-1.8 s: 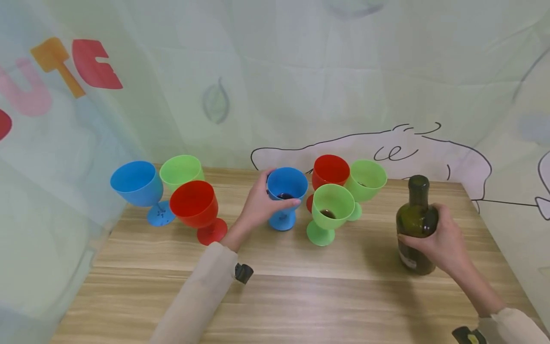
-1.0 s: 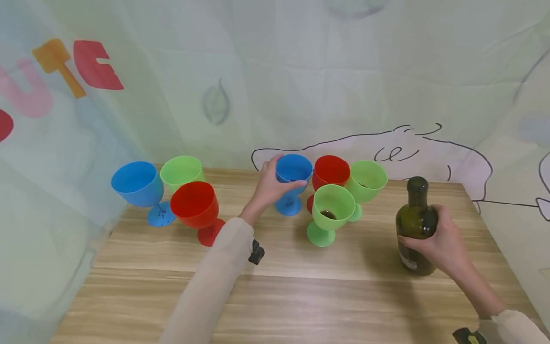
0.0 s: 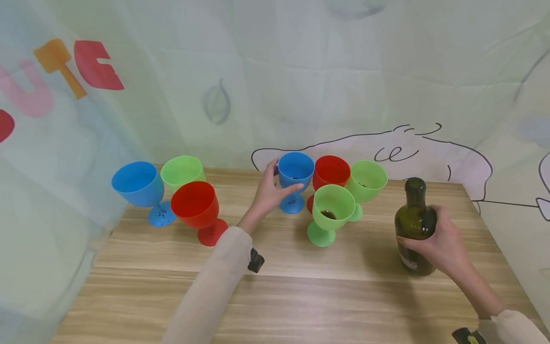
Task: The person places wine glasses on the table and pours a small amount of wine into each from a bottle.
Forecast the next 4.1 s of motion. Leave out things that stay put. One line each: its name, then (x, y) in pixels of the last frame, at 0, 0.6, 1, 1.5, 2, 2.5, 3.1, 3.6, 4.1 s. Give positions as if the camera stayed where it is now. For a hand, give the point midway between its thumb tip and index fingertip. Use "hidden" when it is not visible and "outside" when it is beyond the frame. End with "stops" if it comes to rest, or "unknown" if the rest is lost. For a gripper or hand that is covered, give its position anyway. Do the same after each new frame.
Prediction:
red plastic goblet: (198, 211) (198, 211) (198, 211) (198, 211) (198, 211) (198, 210) (200, 211) (211, 211) (250, 214)
left hand: (279, 171) (267, 181) (254, 186) (209, 194) (176, 199) (183, 200) (188, 200) (200, 201) (240, 205)

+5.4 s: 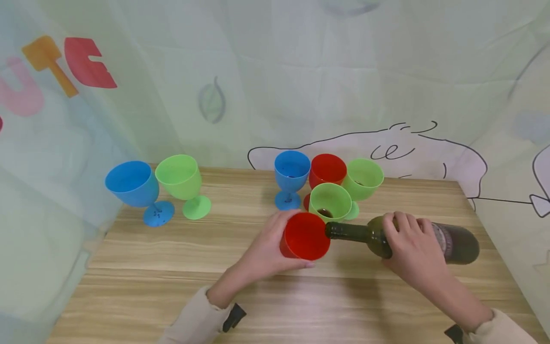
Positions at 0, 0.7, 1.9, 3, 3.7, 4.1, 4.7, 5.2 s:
dark green wine bottle: (408, 239) (414, 238) (420, 235) (422, 234) (422, 234) (421, 237) (416, 240) (409, 244)
right hand: (375, 236) (376, 236) (379, 226) (380, 225) (380, 225) (380, 230) (380, 237) (376, 241)

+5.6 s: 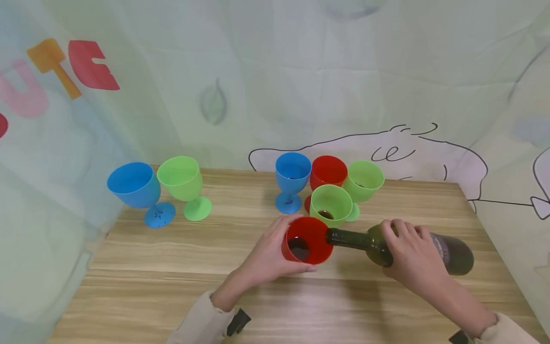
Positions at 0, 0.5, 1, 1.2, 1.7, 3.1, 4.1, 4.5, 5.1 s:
red plastic goblet: (305, 243) (298, 234) (271, 212) (264, 206) (255, 190) (258, 176) stops
dark green wine bottle: (405, 248) (396, 241) (407, 230) stops
left hand: (301, 239) (291, 229) (264, 205) (256, 197) (246, 179) (244, 163) (234, 173) (227, 178) (199, 170)
right hand: (373, 245) (374, 240) (391, 227) (394, 225) stops

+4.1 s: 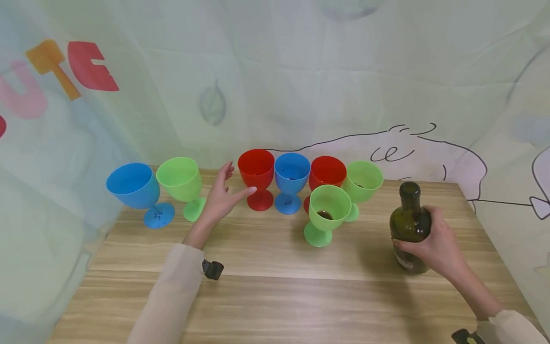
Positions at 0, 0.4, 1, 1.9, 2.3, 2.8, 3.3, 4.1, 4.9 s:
green plastic goblet: (183, 186) (183, 186) (183, 186) (183, 186) (184, 185) (185, 185) (186, 185) (193, 187) (227, 192)
left hand: (234, 173) (227, 179) (199, 170) (171, 168) (171, 169) (171, 169) (172, 169) (179, 168) (215, 178)

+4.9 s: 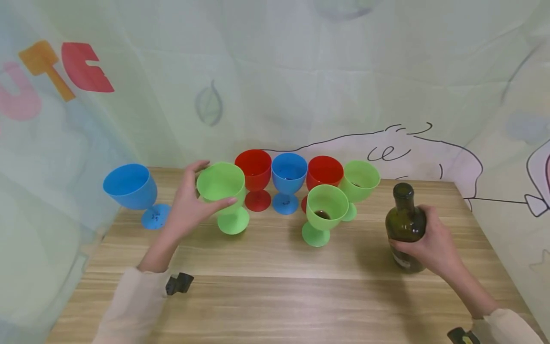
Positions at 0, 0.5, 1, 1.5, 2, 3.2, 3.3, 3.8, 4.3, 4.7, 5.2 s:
green plastic goblet: (223, 193) (257, 210) (272, 216) (279, 220) (280, 222) (292, 226) (293, 226) (296, 228) stops
dark green wine bottle: (407, 231) (404, 232) (405, 232) (406, 232) (407, 234) (403, 224) (401, 223) (400, 219) (401, 216) stops
left hand: (212, 179) (247, 195) (263, 203) (272, 211) (275, 215) (286, 220) (288, 221) (290, 224) stops
right hand: (392, 224) (390, 225) (391, 225) (392, 225) (391, 227) (373, 220) (372, 219) (364, 216) (363, 211) (365, 208) (366, 206)

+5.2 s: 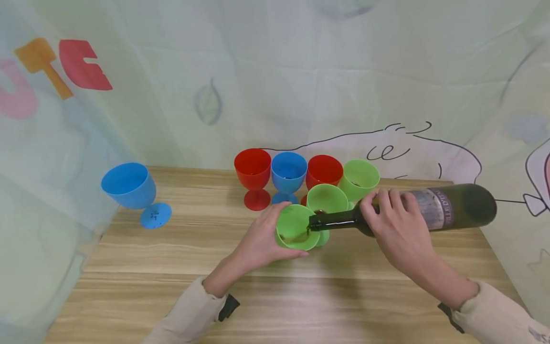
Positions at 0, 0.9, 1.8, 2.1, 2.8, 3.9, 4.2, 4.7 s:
green plastic goblet: (296, 230) (295, 231) (294, 230) (294, 230) (293, 232) (277, 228) (265, 226) (249, 221)
dark green wine bottle: (405, 212) (405, 212) (405, 212) (404, 216) (400, 226) (395, 230) (394, 224) (407, 227)
left hand: (290, 227) (289, 227) (288, 228) (288, 228) (289, 230) (270, 220) (260, 218) (242, 211)
right hand: (365, 205) (365, 206) (365, 205) (364, 209) (365, 223) (370, 229) (380, 224) (390, 221)

